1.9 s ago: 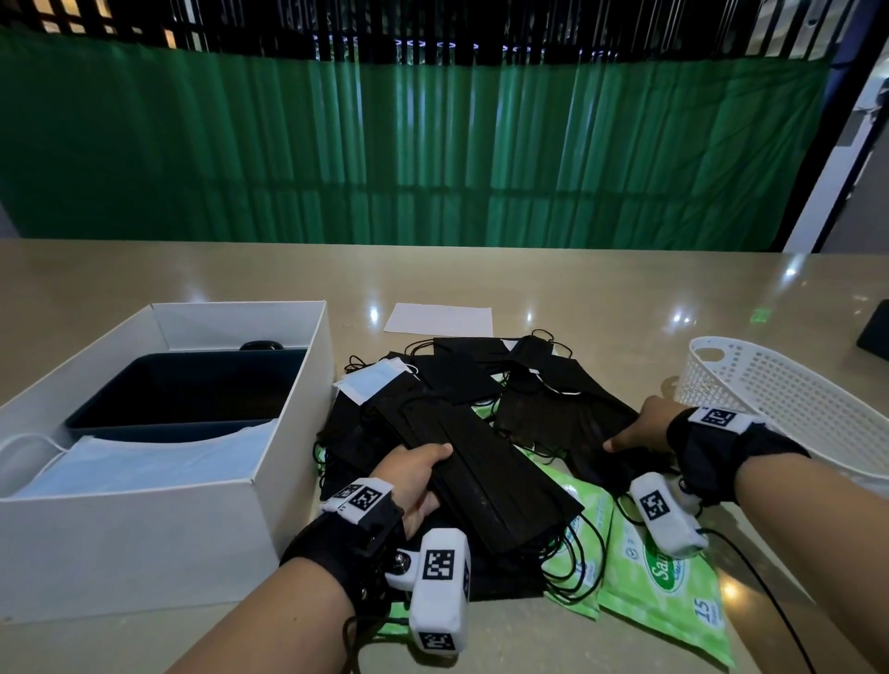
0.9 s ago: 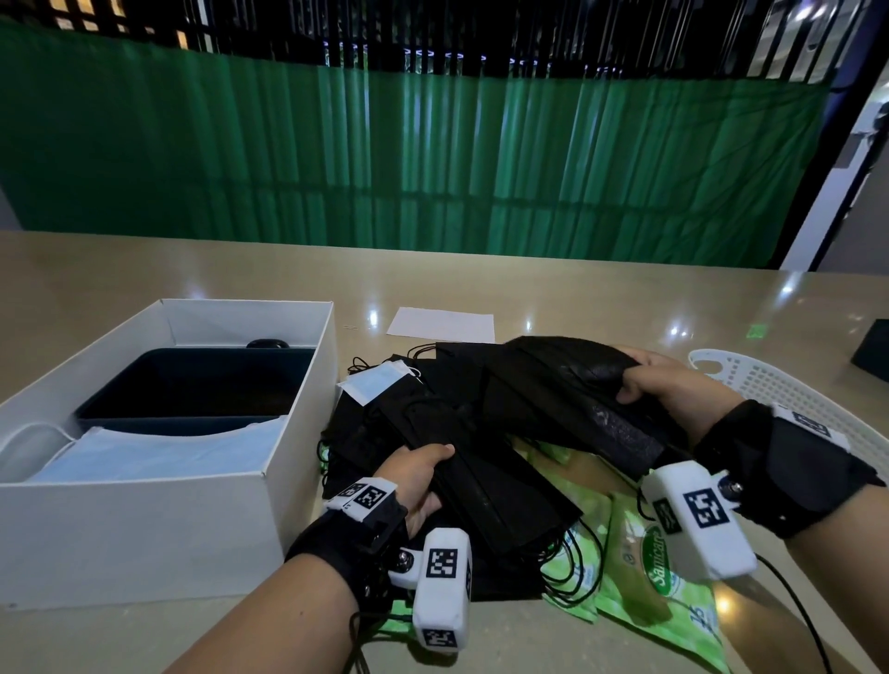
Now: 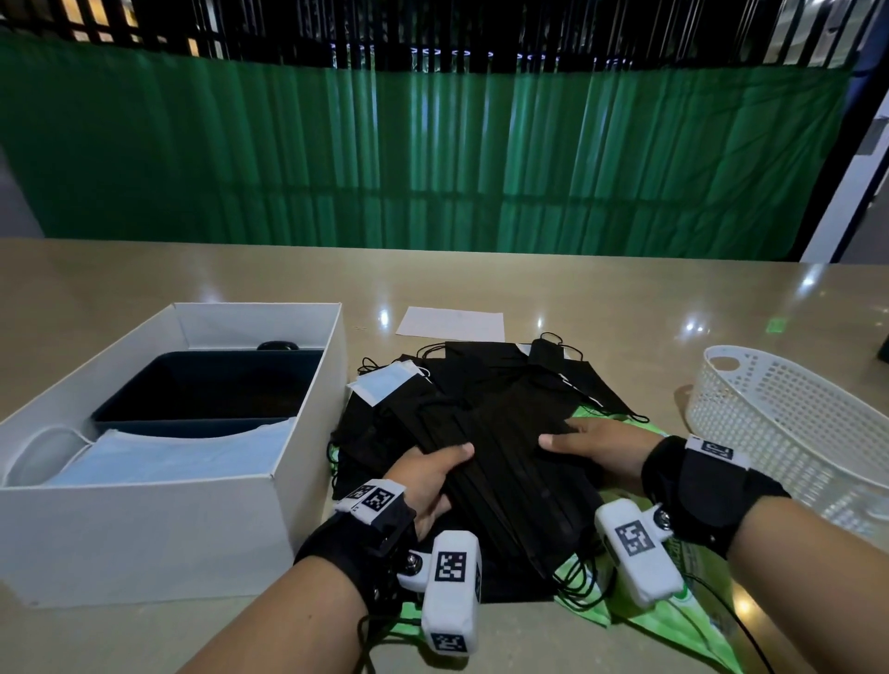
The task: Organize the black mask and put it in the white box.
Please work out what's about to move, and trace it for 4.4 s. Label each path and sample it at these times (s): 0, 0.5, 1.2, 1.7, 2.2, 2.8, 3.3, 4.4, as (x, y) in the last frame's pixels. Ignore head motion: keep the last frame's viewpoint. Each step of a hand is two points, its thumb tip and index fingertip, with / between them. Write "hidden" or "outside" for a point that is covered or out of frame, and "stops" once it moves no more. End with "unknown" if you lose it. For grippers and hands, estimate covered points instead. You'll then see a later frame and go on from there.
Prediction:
stack of black face masks: (486, 472) (498, 479) (506, 483) (498, 481) (492, 480) (497, 479) (504, 442) (532, 400)
black face mask: (525, 466) (533, 479) (534, 483) hidden hidden hidden hidden hidden
black face mask: hidden (587, 441) (618, 362) (539, 469) (543, 458) (516, 469) hidden hidden
left hand: (472, 447)/(472, 442) (465, 463)/(469, 448) (466, 465)/(472, 448) (469, 461)/(471, 445) (467, 454)/(470, 444) (443, 417)/(473, 436) (513, 432)/(498, 417) (562, 450)/(543, 395)
right hand: (525, 436)/(535, 439) (563, 425)/(575, 428) (657, 370)/(630, 370) (542, 468)/(565, 460) (563, 453)/(540, 429) (525, 456)/(519, 457) (533, 429)/(544, 434) (562, 397)/(512, 384)

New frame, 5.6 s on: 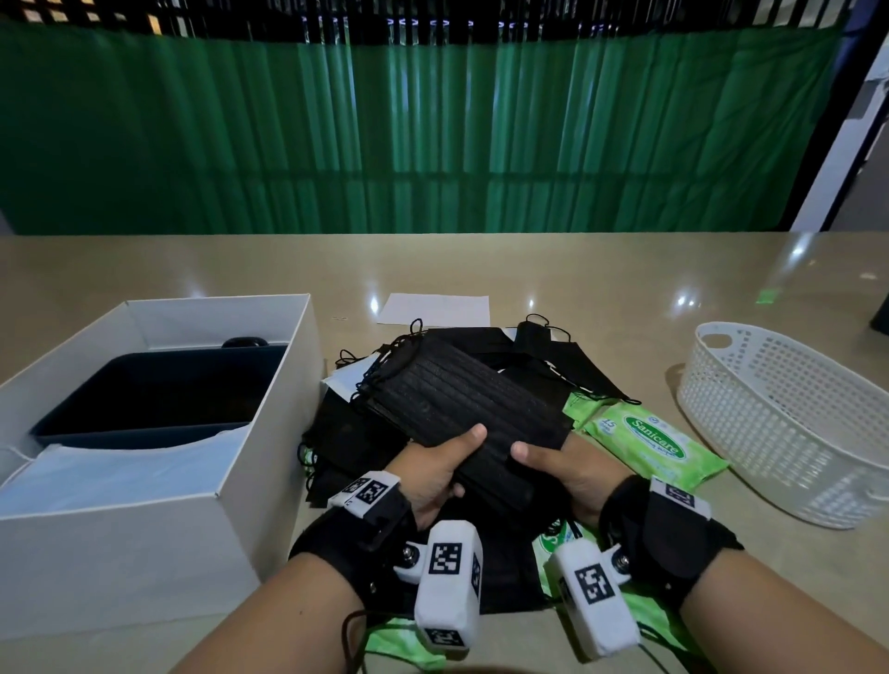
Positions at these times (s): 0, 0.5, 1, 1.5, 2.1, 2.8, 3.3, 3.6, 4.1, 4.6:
stack of black face masks: (465, 417) (471, 403) (501, 399) (506, 420) (522, 394) (522, 402) (517, 409) (519, 403) (505, 396) (464, 371)
left hand: (484, 423)/(488, 427) (431, 388)/(430, 395) (488, 405)/(488, 389) (478, 411)/(465, 396) (437, 348)/(427, 348) (431, 317)/(431, 333) (455, 383)/(440, 391) (417, 323)/(417, 339) (412, 308)/(443, 300) (389, 286)/(409, 265)
right hand: (514, 455)/(487, 420) (520, 437)/(507, 411) (534, 410)/(519, 399) (547, 406)/(521, 407) (556, 399)/(541, 388) (559, 407)/(540, 395) (561, 408)/(540, 394) (557, 407)/(536, 396) (563, 404)/(532, 396) (563, 396)/(570, 414)

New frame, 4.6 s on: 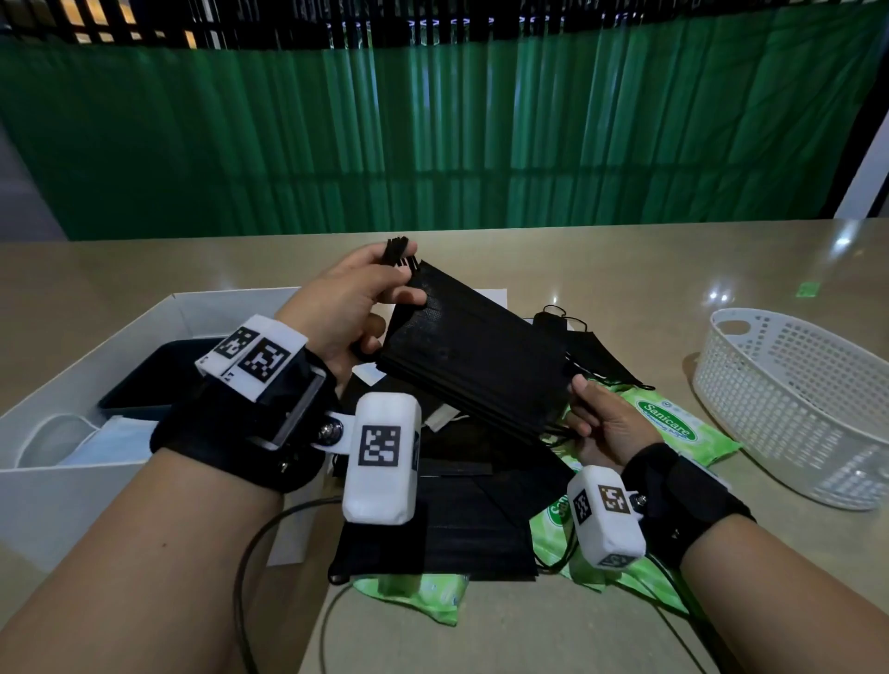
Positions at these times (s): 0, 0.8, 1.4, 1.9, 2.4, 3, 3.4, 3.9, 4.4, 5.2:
stack of black face masks: (475, 350) (361, 271) (207, 306) (231, 366) (237, 371) (219, 373) (208, 374) stops
stack of black face masks: hidden (400, 450) (400, 450) (400, 450) (400, 450) (400, 450) (400, 450) (400, 450) (451, 438) (470, 364)
black face mask: hidden hidden hidden hidden hidden hidden (521, 370) (521, 370) (525, 378) (599, 369)
left hand: (404, 270)/(422, 251) (209, 199)/(226, 183) (76, 241)/(65, 213) (125, 334)/(156, 324) (177, 318)/(164, 330) (300, 228)/(311, 233) (479, 366)/(479, 377) (444, 488)/(439, 438) (443, 433)/(445, 443) (439, 324)/(452, 323)
right hand: (573, 377)/(578, 393) (528, 306)/(547, 293) (342, 300)/(323, 281) (307, 329)/(289, 328) (280, 349)/(283, 344) (397, 319)/(388, 310) (542, 384)/(539, 386) (549, 430)/(574, 432) (550, 399)/(559, 419) (618, 345)/(597, 347)

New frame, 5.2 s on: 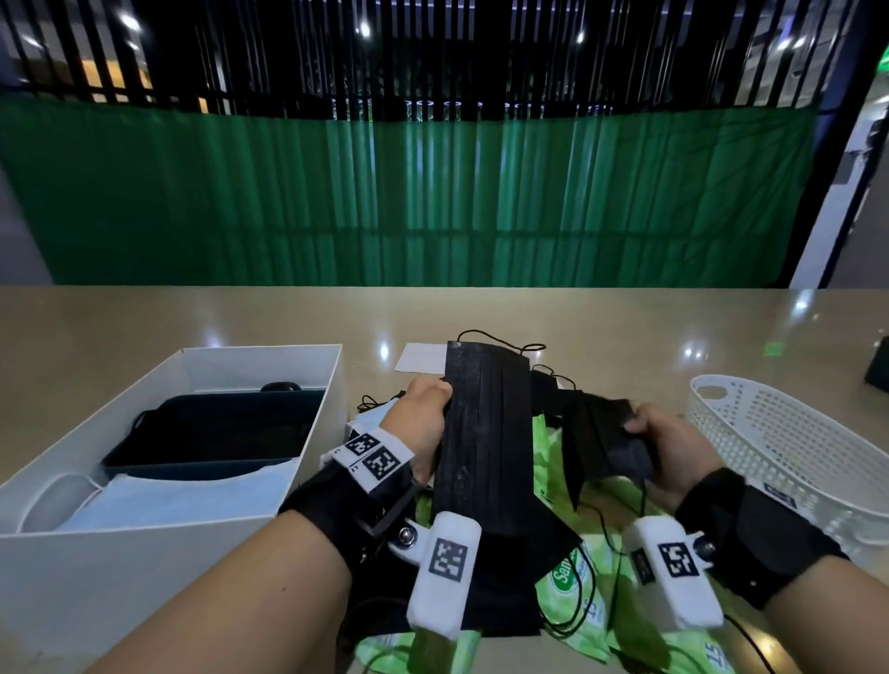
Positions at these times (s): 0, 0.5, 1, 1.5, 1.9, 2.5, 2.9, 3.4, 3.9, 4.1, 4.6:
stack of black face masks: (486, 434) (480, 448) (535, 416) (562, 464) (582, 408) (541, 482) (525, 439) (516, 463) (526, 418) (525, 461) (534, 531)
black face mask: (604, 442) (646, 425) (601, 451) hidden hidden hidden hidden hidden hidden hidden hidden
black face mask: (489, 595) (489, 595) (489, 595) (489, 595) (489, 595) (489, 595) (489, 595) (489, 595) (489, 595) (489, 595) (456, 591)
left hand: (447, 388)/(459, 388) (445, 404)/(460, 402) (480, 386)/(505, 396) (522, 431)/(543, 433) (543, 385)/(591, 413) (531, 371)/(537, 370) (495, 313)/(512, 327) (520, 398)/(517, 397) (521, 446)/(522, 417) (527, 454)/(527, 437) (458, 563)/(441, 533)
right hand: (615, 414)/(594, 413) (660, 392)/(644, 393) (586, 492)/(600, 499) (569, 457)/(554, 463) (582, 424)/(572, 401) (555, 410)/(564, 413) (538, 448)/(524, 428) (530, 477)/(515, 451) (542, 432)/(525, 415) (535, 449)/(517, 439) (539, 504)/(541, 509)

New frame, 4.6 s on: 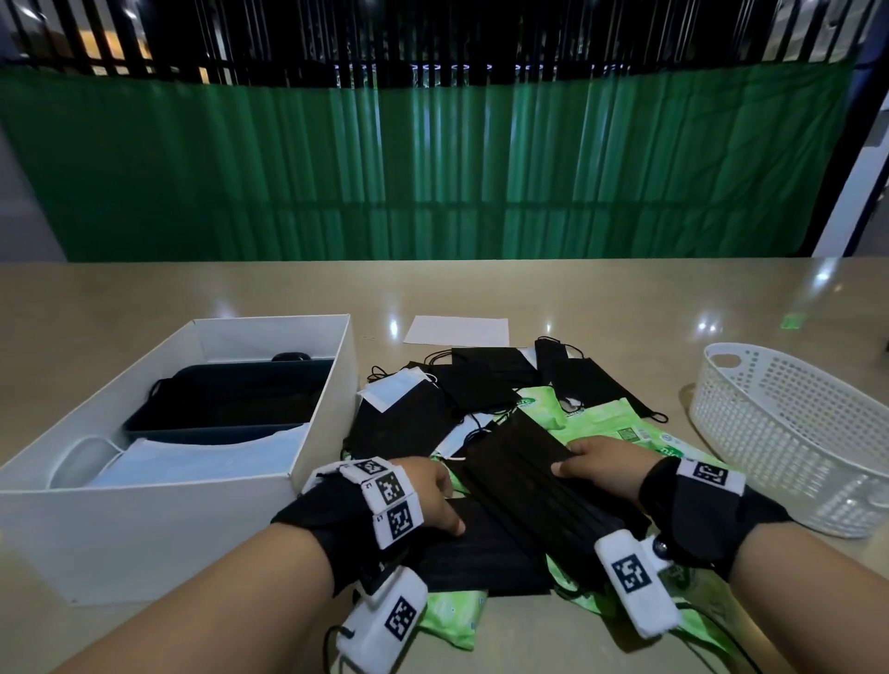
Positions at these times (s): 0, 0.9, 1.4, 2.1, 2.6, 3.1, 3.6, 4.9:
stack of black face masks: (542, 493) (638, 407) (572, 422) (504, 464) (522, 437) (523, 452) (529, 427) (531, 438)
black face mask: (465, 549) (516, 393) (558, 421) hidden hidden hidden hidden hidden
left hand: (468, 522)/(450, 495) (506, 375)/(509, 373) (524, 419)/(550, 382) (506, 432)/(508, 418) (505, 406)/(496, 408) (507, 427)/(494, 378) (503, 365)/(517, 354) (526, 401)/(531, 390)
right hand: (547, 467)/(550, 473) (642, 405)/(632, 398) (578, 374)/(564, 376) (529, 390)/(488, 398) (521, 428)/(500, 394) (532, 406)/(528, 392) (558, 349)/(547, 351) (541, 404)/(521, 390)

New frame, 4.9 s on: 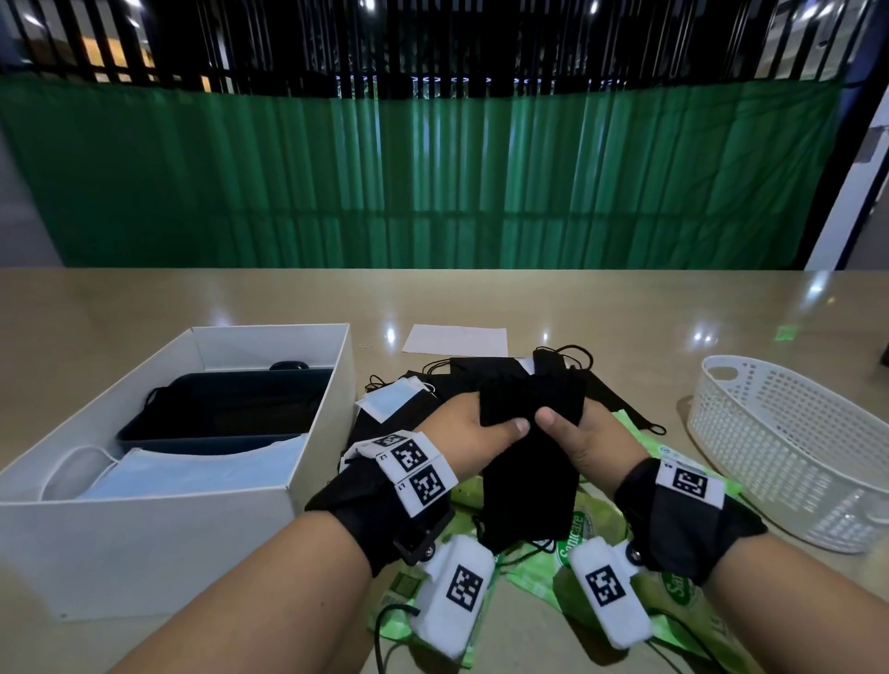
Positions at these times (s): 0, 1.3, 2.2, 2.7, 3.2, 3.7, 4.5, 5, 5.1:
stack of black face masks: (531, 452) (527, 446) (537, 447) (541, 452) (551, 440) (554, 440) (334, 251) (227, 327) (237, 358)
left hand: (526, 413)/(531, 403) (471, 410)/(458, 412) (435, 399)/(435, 418) (482, 481)/(467, 480) (444, 377)/(445, 388) (508, 433)/(477, 442) (268, 233)/(267, 223) (168, 312)/(161, 317) (183, 336)/(173, 343)
right hand: (542, 417)/(521, 402) (581, 409)/(560, 413) (609, 410)/(578, 414) (607, 398)/(577, 411) (622, 412)/(591, 421) (620, 395)/(590, 406) (449, 309)/(443, 328) (295, 386)/(332, 352) (302, 383)/(340, 344)

